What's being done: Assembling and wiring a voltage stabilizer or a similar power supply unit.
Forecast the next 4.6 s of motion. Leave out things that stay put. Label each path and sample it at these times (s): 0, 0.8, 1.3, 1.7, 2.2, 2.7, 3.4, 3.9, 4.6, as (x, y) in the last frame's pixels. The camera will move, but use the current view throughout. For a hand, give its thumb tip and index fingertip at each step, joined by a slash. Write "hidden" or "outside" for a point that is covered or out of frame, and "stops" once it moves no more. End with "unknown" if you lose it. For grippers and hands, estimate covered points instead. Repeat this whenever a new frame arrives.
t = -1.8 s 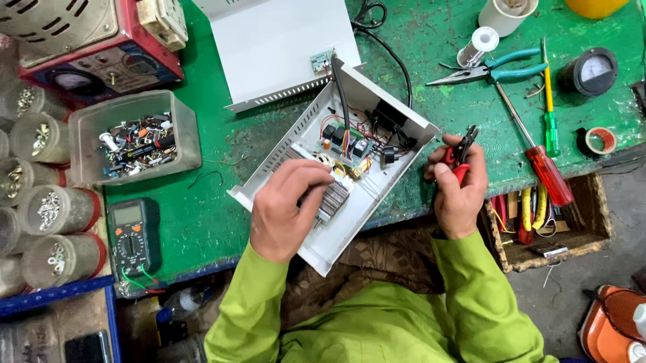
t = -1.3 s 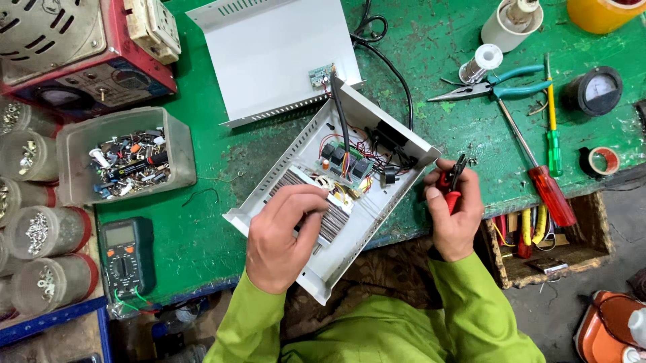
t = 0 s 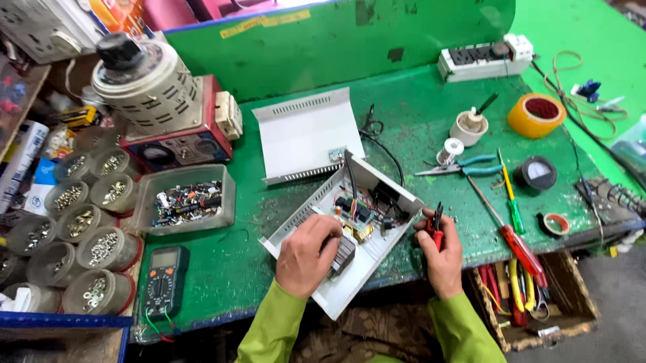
open white stabilizer chassis: (345, 233) (337, 222) (345, 217) (347, 219) (349, 217) (353, 220) (352, 221) stops
left hand: (336, 238)/(341, 235) (337, 228)/(339, 225) (352, 232)/(341, 233) (345, 232)/(345, 230) (329, 212)/(338, 210) (350, 186)/(365, 186) (348, 194)/(360, 190) (340, 195)/(353, 193) (338, 206)/(348, 198)

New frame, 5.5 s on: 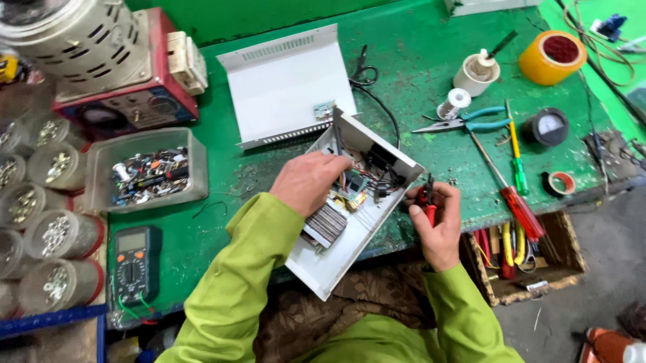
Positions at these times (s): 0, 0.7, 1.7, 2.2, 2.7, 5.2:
red-handled wire cutters: (427, 201) (425, 212) (419, 210) (422, 213) (422, 213) (428, 199)
open white stabilizer chassis: (341, 204) (345, 207) (347, 205) (347, 206) (347, 207) (350, 192)

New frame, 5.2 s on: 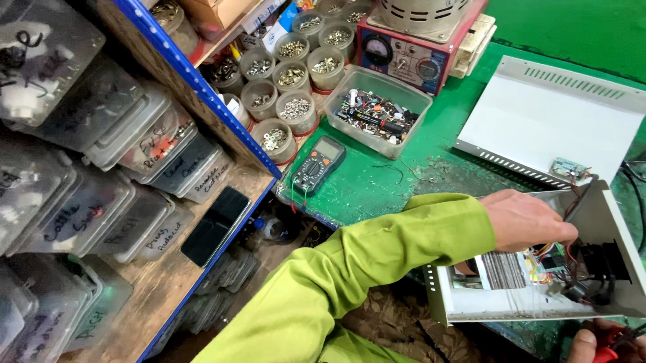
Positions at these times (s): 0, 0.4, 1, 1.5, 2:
open white stabilizer chassis: (540, 262) (544, 270) (528, 267) stops
left hand: (533, 223)/(561, 241) (539, 234)/(566, 246) (548, 241)/(568, 243) (546, 235)/(563, 242) (546, 242)/(563, 241)
right hand: (586, 334)/(616, 336) (600, 343)/outside (594, 339)/(644, 341) stops

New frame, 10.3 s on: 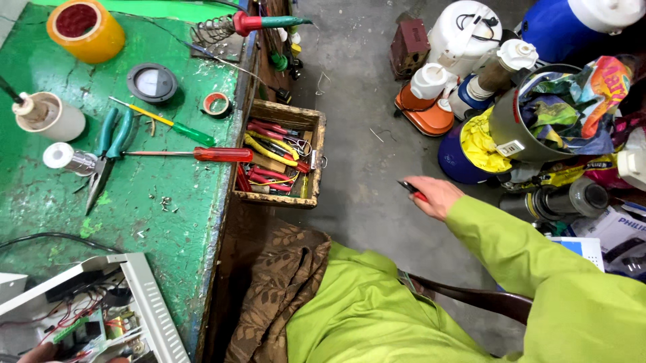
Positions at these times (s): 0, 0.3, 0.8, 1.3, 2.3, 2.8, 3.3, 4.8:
red-handled wire cutters: (413, 191) (350, 183) (128, 244) (116, 211) (113, 218) (114, 217) (116, 216) (133, 210)
open white stabilizer chassis: (91, 321) (90, 324) (105, 348) (86, 355) (70, 359) (73, 353) stops
left hand: (1, 297)/(23, 296) (49, 351)/(62, 332) outside/(38, 334) (29, 360)/(28, 333) outside outside outside/(6, 350) outside/(11, 350)
right hand: (410, 196)/(402, 183) (348, 186)/(326, 172) (128, 259)/(92, 235) (113, 224)/(91, 193) (107, 229)/(92, 211) (107, 230)/(90, 210) (112, 230)/(93, 212) (118, 223)/(109, 213)

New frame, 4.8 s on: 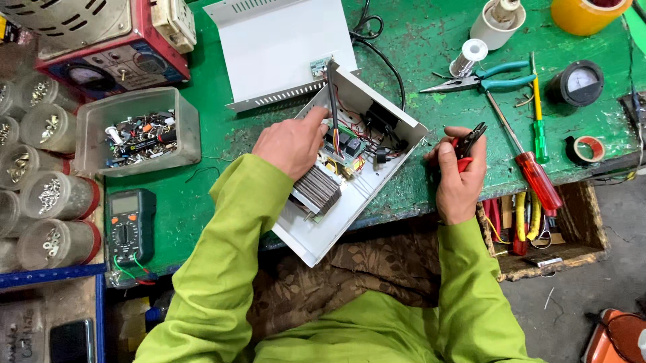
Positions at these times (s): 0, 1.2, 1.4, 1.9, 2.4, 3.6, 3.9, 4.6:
red-handled wire cutters: (461, 149) (465, 149) (464, 148) (446, 151) (411, 180) (372, 179) (370, 180) (377, 176)
left hand: (322, 128)/(324, 120) (321, 128)/(321, 122) (320, 128)/(321, 121) (324, 114)/(321, 107) (361, 166)/(357, 155) (351, 154)/(352, 154) (352, 151)/(352, 152) (341, 138)/(342, 142)
right hand: (445, 143)/(448, 131) (448, 143)/(453, 130) (448, 143)/(453, 130) (427, 160)/(454, 134) (410, 184)/(406, 165) (388, 191)/(383, 175) (384, 184)/(384, 173) (384, 191)/(374, 165)

